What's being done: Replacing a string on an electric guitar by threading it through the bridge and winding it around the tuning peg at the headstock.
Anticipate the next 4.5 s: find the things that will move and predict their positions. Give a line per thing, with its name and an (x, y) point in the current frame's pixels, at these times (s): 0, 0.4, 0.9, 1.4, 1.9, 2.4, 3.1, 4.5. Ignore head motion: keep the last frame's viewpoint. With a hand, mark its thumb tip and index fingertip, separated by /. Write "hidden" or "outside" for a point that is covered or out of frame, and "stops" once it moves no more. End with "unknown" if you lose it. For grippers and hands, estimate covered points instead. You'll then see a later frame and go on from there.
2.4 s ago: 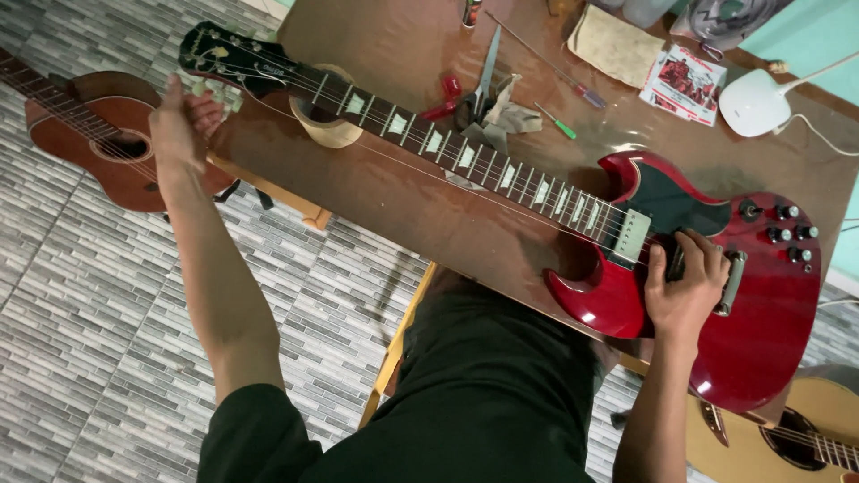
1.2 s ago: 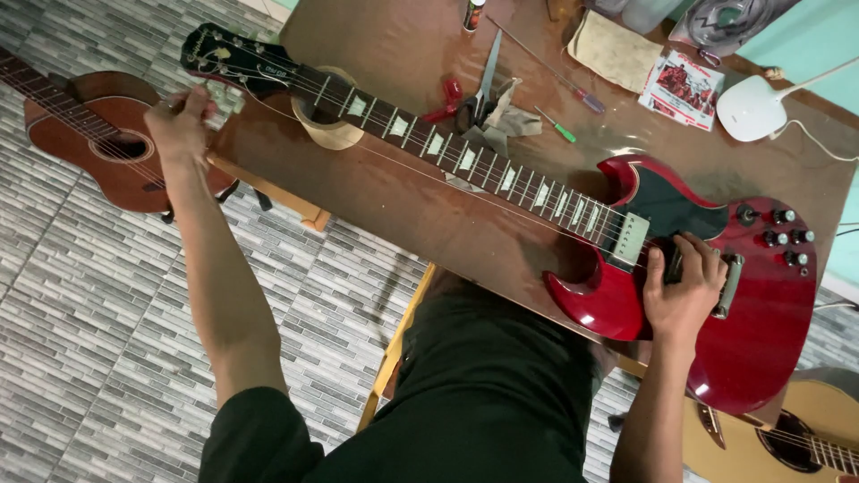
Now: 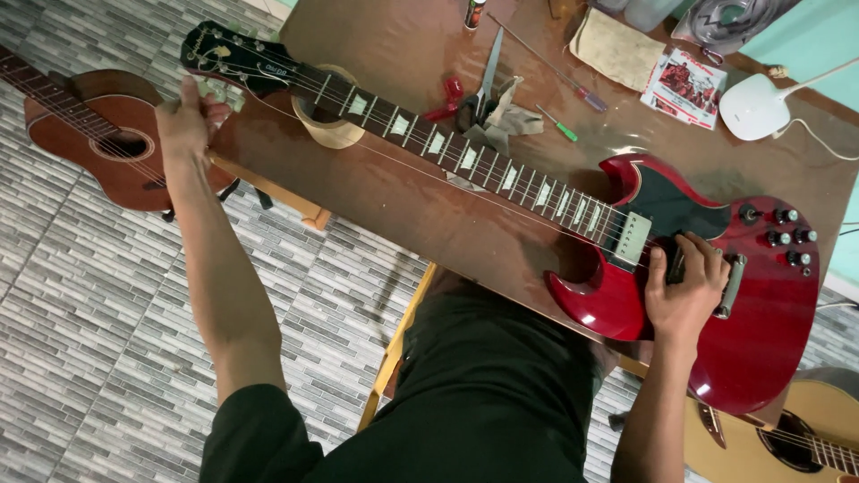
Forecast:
left hand: (187, 80)/(213, 96) (178, 75)/(210, 96) (193, 81)/(211, 94) (205, 86)/(207, 91) (208, 87)/(211, 94) (206, 83)/(205, 91) (195, 83)/(214, 100) (198, 76)/(208, 86)

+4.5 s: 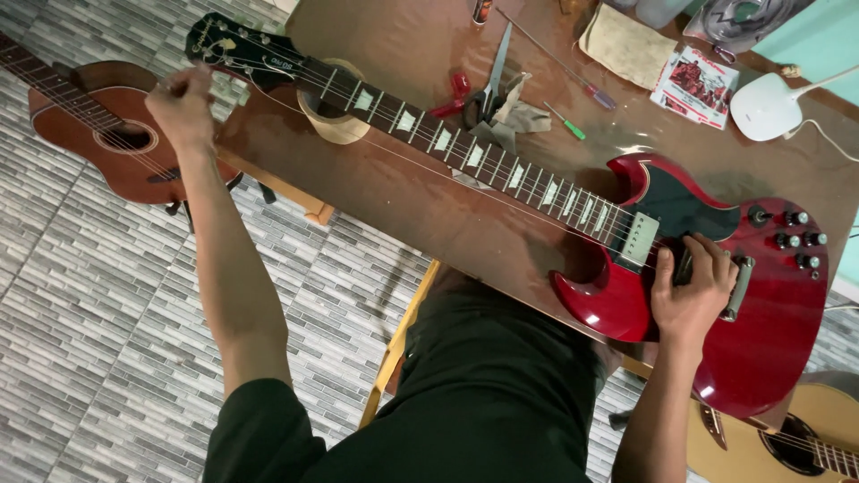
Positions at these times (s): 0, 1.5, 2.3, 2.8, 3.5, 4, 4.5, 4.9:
left hand: (202, 70)/(212, 80) (191, 70)/(223, 89) (200, 74)/(216, 90) (209, 85)/(211, 101) (195, 81)/(209, 89) (199, 71)/(209, 82) stops

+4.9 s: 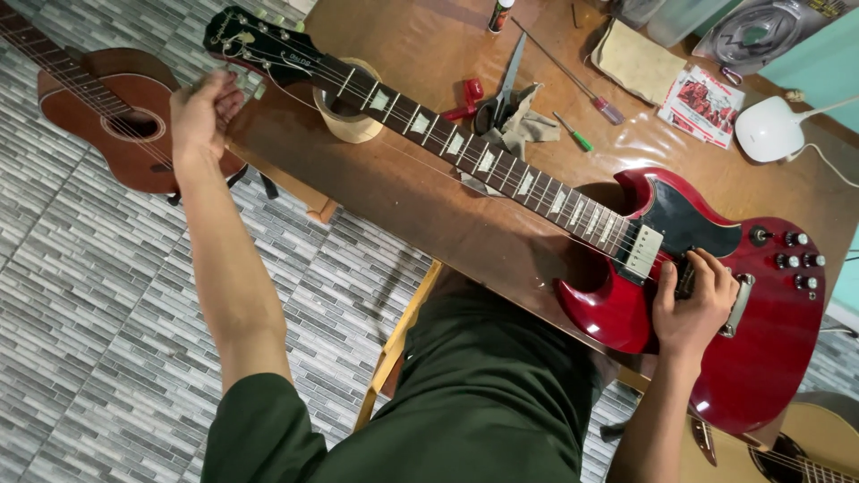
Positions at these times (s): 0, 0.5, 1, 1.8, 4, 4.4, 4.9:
thin metal guitar string: (440, 172) (440, 172) (441, 167) (441, 163) (514, 211) (534, 341) (522, 339)
left hand: (220, 74)/(230, 76) (206, 64)/(216, 73) (223, 20)/(229, 24) outside (394, 92)/(404, 93) (629, 295)/(625, 295) (522, 241)/(519, 240)
right hand: (671, 260)/(687, 254) (670, 261)/(687, 253) (672, 260)/(689, 253) (670, 258)/(688, 250) (713, 281)/(728, 268) (644, 346)/(628, 310) (624, 392)/(610, 361)

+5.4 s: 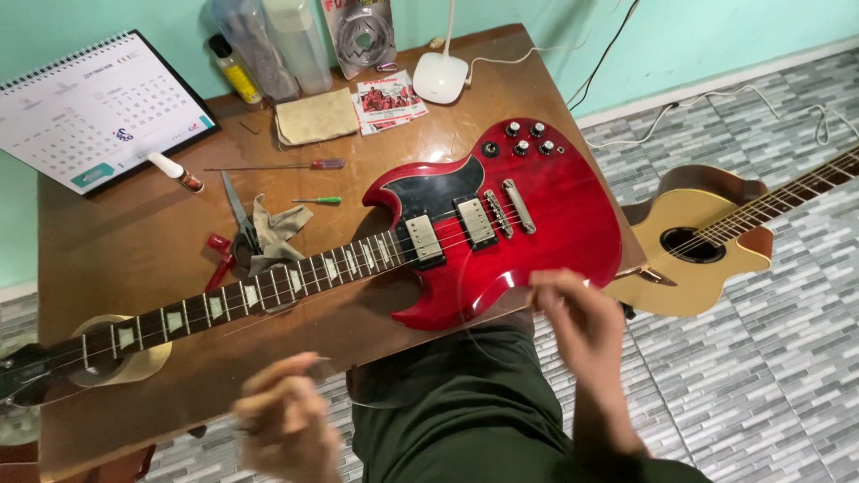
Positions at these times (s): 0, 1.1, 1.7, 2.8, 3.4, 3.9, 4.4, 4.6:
thin metal guitar string: (463, 315) (448, 314) (434, 316) (435, 325) (425, 321) (428, 325) (433, 328) (434, 330)
left hand: (306, 380)/(300, 391) (430, 381)/(430, 367) (431, 392)/(420, 384) (434, 370)/(428, 366) (423, 367)/(423, 363) (419, 378)/(416, 376) (425, 379)/(421, 379) (427, 387)/(429, 386)
right hand: (538, 293)/(522, 285) (444, 368)/(436, 354) (430, 368)/(428, 375) (440, 353)/(437, 361) (443, 358)/(441, 352) (443, 370)/(442, 372) (440, 375)/(446, 380) (439, 381)/(440, 381)

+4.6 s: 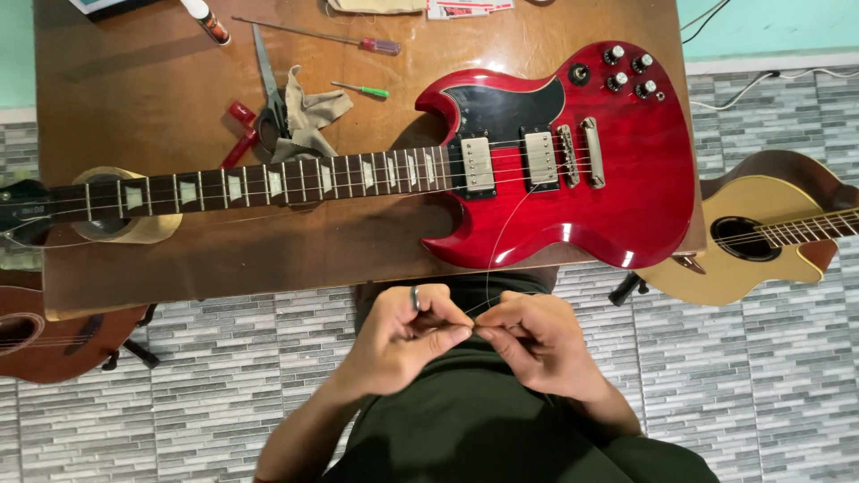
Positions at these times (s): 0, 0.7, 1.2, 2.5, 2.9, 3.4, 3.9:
thin metal guitar string: (489, 275) (470, 278) (487, 278) (480, 276) (464, 280) (488, 274) (479, 275)

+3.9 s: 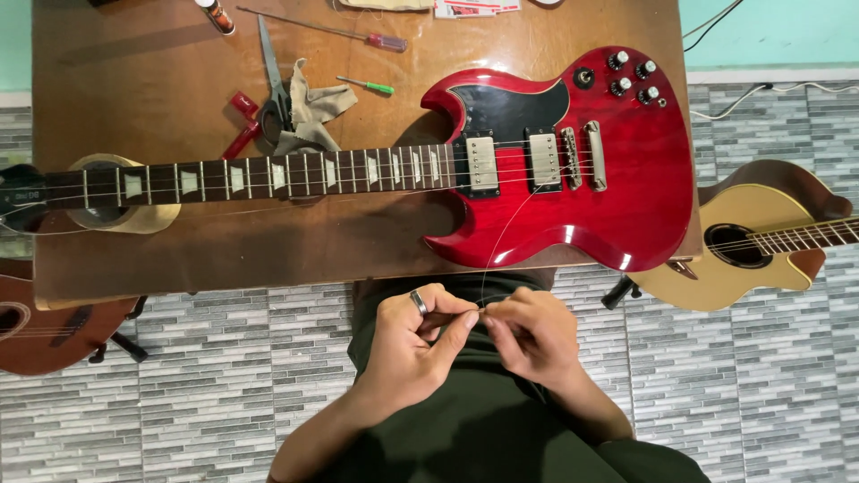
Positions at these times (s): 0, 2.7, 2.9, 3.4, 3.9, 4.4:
thin metal guitar string: (486, 271) (592, 278) (556, 283) (541, 327) (513, 297) (540, 279)
left hand: (476, 316)/(473, 322) (311, 377)/(291, 378) (511, 356)/(510, 318) unknown
right hand: (489, 315)/(492, 312) (646, 258)/(640, 263) (520, 370)/(519, 366) (644, 213)/(632, 201) (720, 206)/(709, 197) (570, 264)/(549, 254)

